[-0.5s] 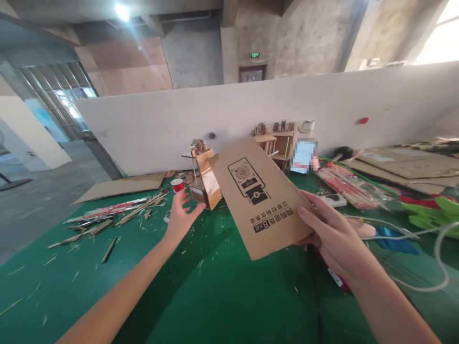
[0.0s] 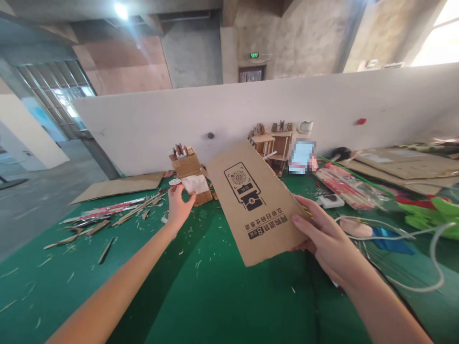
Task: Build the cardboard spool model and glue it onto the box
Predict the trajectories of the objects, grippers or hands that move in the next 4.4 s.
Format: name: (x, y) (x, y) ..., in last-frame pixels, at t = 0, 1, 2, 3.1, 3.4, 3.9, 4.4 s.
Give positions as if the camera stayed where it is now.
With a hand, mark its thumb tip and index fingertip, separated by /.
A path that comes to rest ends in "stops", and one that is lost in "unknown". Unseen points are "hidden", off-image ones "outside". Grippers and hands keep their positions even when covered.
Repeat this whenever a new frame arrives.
printed brown cardboard sheet: (252, 202) (205, 174) (164, 169) (175, 173) (178, 174) (183, 175) (188, 173)
orange and yellow handled scissors: hidden (288, 210) (272, 217) (252, 224) stops
left hand: (194, 196)/(190, 190) (201, 199)/(194, 186) (174, 189)/(166, 183) (180, 194)/(174, 186) (181, 195)/(176, 187) (184, 196)/(180, 187) (189, 198)/(183, 189)
right hand: (293, 214)/(291, 199) (302, 216)/(298, 219) (260, 220)/(274, 229) (246, 226)/(257, 232) stops

